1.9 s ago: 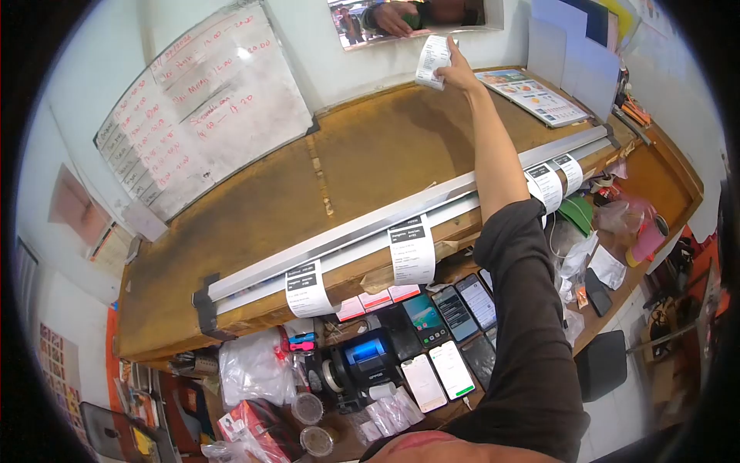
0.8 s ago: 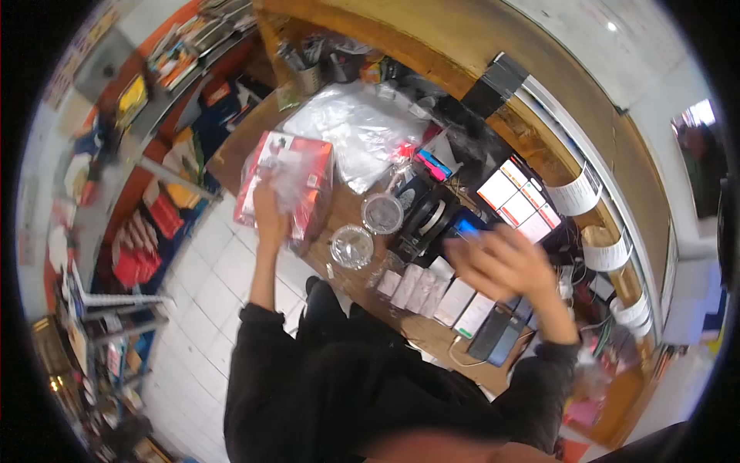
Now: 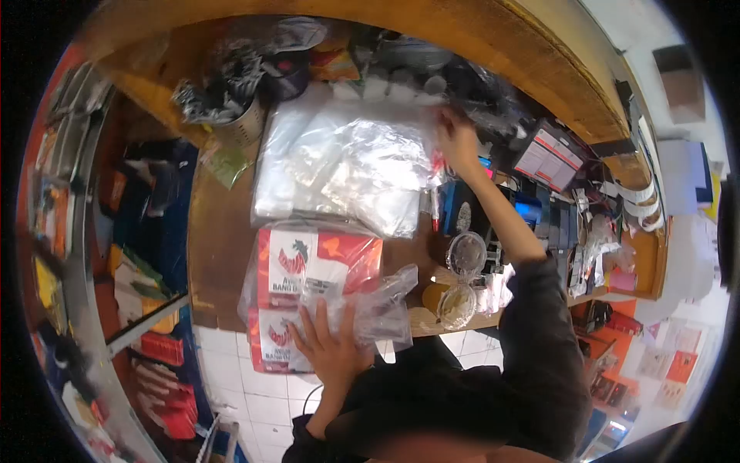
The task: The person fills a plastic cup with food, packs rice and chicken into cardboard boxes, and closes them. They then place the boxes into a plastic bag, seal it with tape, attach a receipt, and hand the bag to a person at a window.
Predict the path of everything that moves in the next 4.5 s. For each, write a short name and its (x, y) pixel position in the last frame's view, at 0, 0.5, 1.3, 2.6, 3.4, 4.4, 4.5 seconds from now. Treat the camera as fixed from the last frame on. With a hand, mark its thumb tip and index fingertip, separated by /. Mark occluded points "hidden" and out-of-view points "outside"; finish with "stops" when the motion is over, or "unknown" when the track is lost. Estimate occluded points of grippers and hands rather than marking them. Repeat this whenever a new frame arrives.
plastic bag with red food boxes: (314, 296) (316, 297) (291, 281) stops
pack of small clear plastic bags: hidden hidden (497, 174) outside outside (509, 283) (540, 209)
left hand: (367, 332)/(350, 300) (366, 334)/(354, 301) (413, 424)/(383, 418) outside outside (530, 384)/(516, 362) (529, 369)/(518, 343)
right hand: (439, 115)/(435, 106) (513, 77)/(519, 61) (528, 162)/(524, 154) outside outside (527, 290)/(514, 275) (551, 197)/(543, 189)

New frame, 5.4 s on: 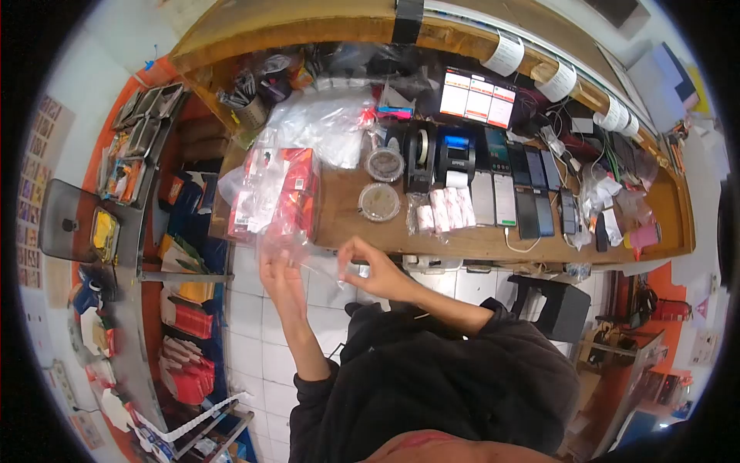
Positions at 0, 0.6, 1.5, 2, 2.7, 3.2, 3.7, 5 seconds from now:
small clear plastic cup bag: (310, 260) (334, 298) (309, 262) (315, 258) (357, 279) (329, 283) (341, 286) (291, 346)
left hand: (286, 246)/(270, 226) (321, 285)/(328, 287) (323, 272)/(337, 275) (329, 247)/(333, 249) (354, 277)/(352, 258) (345, 283)/(343, 281) (333, 296)/(326, 306) (282, 341)/(292, 344)
right hand: (339, 267)/(343, 253) (340, 293)/(342, 293) (309, 278)/(309, 271) (319, 253)/(321, 251) (352, 254)/(361, 242) (357, 290)/(368, 275) (367, 288)/(379, 289) (299, 352)/(293, 350)

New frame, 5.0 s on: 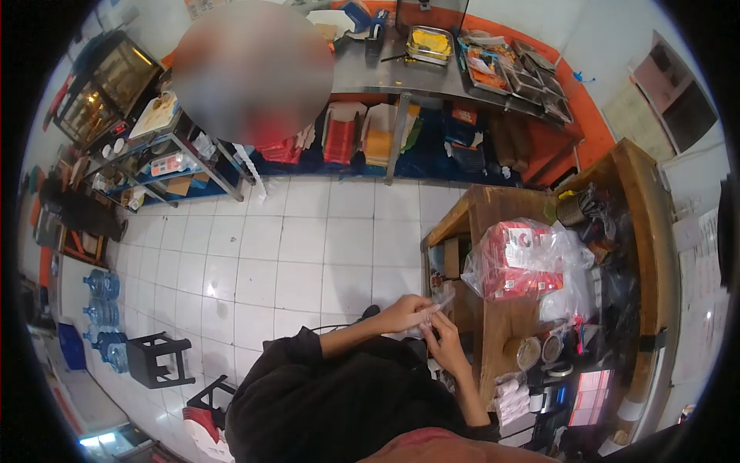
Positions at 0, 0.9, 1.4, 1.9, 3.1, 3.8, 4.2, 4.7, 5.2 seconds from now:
small clear plastic cup bag: (430, 315) (406, 310) (407, 291) (428, 296) (404, 278) (354, 279) (365, 295) (453, 339) (496, 346)
left hand: (435, 305)/(426, 312) (402, 292)/(404, 282) (392, 281)/(388, 278) (412, 292)/(406, 281) (376, 265)/(371, 263) (325, 277)/(323, 273) (344, 286)/(339, 285) (448, 317)/(450, 313) (496, 322)/(501, 319)
right hand: (427, 324)/(428, 318) (417, 306)/(421, 308) (431, 308)/(437, 310) (437, 295)/(442, 300) (425, 289)/(425, 289) (360, 273)/(364, 271) (379, 294)/(385, 297) (476, 351)/(490, 342) (544, 362)/(561, 332)

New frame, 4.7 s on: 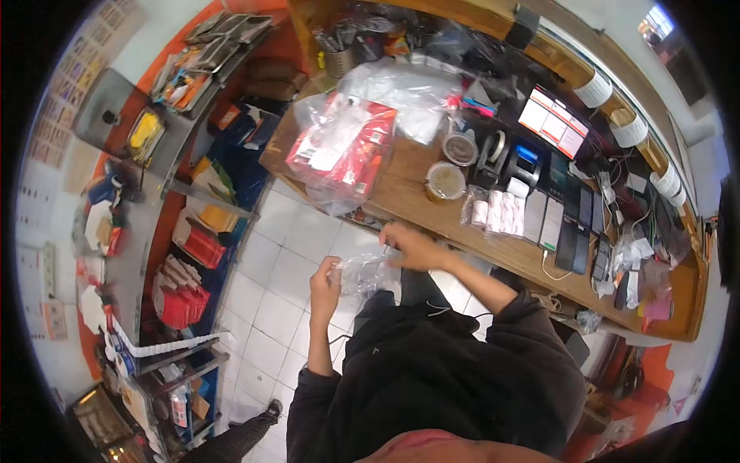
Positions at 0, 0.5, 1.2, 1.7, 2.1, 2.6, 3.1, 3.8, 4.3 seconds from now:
small clear plastic cup bag: (364, 272) (401, 226) (391, 210) (389, 201) (404, 197) (414, 196) (415, 195) (425, 176) (423, 176)
sealed plastic cup of dark drink: (459, 148) (455, 150) (396, 195) (393, 202) (406, 198) (415, 197) (416, 196) (423, 183) (423, 190)
sealed plastic cup of yellowish drink: (445, 182) (445, 182) (445, 182) (445, 182) (442, 181) (447, 140) stops
left hand: (339, 266)/(339, 260) (371, 217)/(374, 209) (378, 200)/(379, 193) (380, 195)/(379, 193) (393, 192)/(380, 186) (400, 191)/(393, 190) (394, 188)/(393, 188) (408, 183)/(408, 174) (423, 164)/(420, 153)
right hand: (390, 253)/(387, 235) (466, 169)/(440, 136) (404, 199)/(387, 170) (403, 206)/(387, 170) (452, 193)/(428, 155) (435, 165)/(435, 154) (438, 195)/(439, 194) (452, 173)/(450, 165) (424, 167)/(417, 158)

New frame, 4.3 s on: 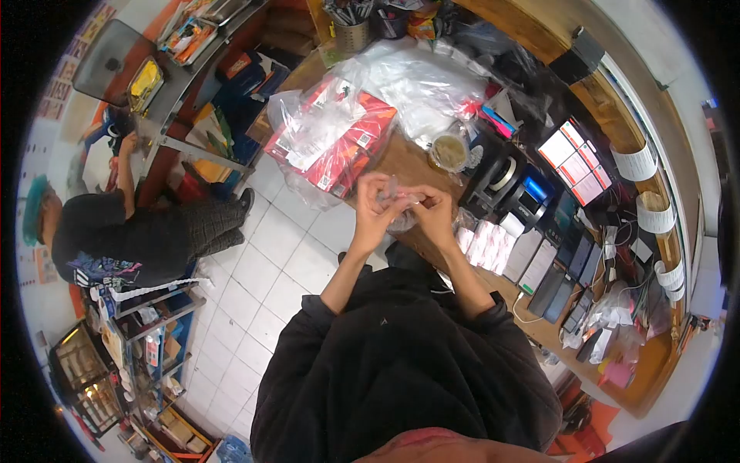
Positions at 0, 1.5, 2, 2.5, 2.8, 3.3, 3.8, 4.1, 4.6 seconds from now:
small clear plastic cup bag: (400, 206) (403, 214) (393, 221) (392, 216) (324, 256) (231, 310) (237, 279) (202, 205) (267, 103)
sealed plastic cup of dark drink: (400, 215) (403, 216) (393, 221) hidden hidden hidden (238, 280) (203, 206) (265, 104)
left hand: (403, 195)/(403, 181) (406, 209)/(409, 203) (378, 203)/(374, 201) (382, 230)/(384, 216) (338, 248)/(335, 239) (233, 310)/(240, 306) (218, 269)/(232, 257) (183, 197)/(187, 176) (270, 100)/(265, 87)
right hand: (405, 194)/(401, 181) (420, 220)/(418, 217) (419, 225)/(416, 223) (391, 207)/(400, 207) (327, 253)/(337, 250) (230, 294)/(239, 296) (319, 131)/(356, 99) (300, 83)/(309, 94) (289, 122)/(285, 90)

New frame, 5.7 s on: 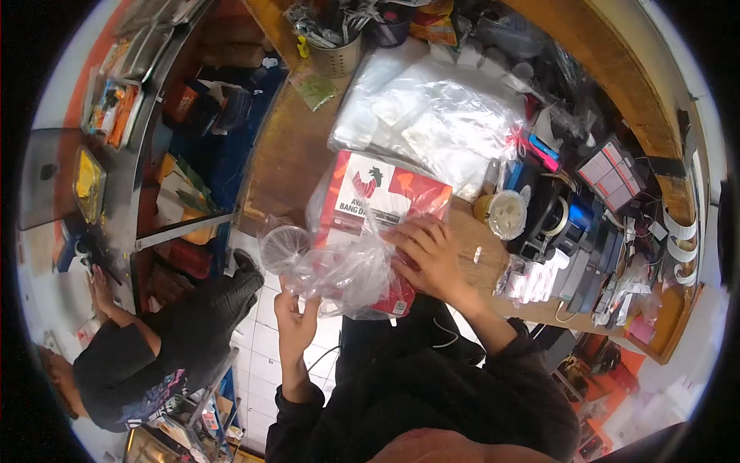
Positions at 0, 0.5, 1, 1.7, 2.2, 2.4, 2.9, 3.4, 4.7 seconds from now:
plastic bag with red food boxes: (376, 235) (382, 243) (386, 243) (386, 254) (377, 254) (374, 247) (377, 250) (377, 252) (389, 250)
small clear plastic cup bag: (286, 250) (319, 239) (354, 243) (331, 271) (313, 250) (316, 242) (304, 251) (314, 257) (300, 259)
sealed plastic cup of dark drink: (284, 249) (318, 237) (355, 241) (329, 269) (309, 249) (313, 242) (292, 256) (298, 258) (298, 258)
wrapped red drinking straw: hidden hidden hidden (576, 174) (398, 233) (376, 230) (349, 232) hidden hidden
left hand: (314, 290)/(309, 273) (313, 262)/(318, 250) (344, 250)/(350, 242) (307, 254)/(317, 276) (304, 245)/(327, 221) (314, 244)/(327, 225) (284, 254)/(281, 242) (313, 256)/(314, 244) (325, 263)/(314, 250)
right hand: (397, 255)/(391, 233) (547, 209)/(548, 200) (549, 131)/(551, 129) (587, 170)/(585, 168) (377, 234)/(381, 228) (354, 233)/(359, 229) (333, 240)/(324, 224) (335, 244)/(325, 233) (317, 251)/(310, 236)

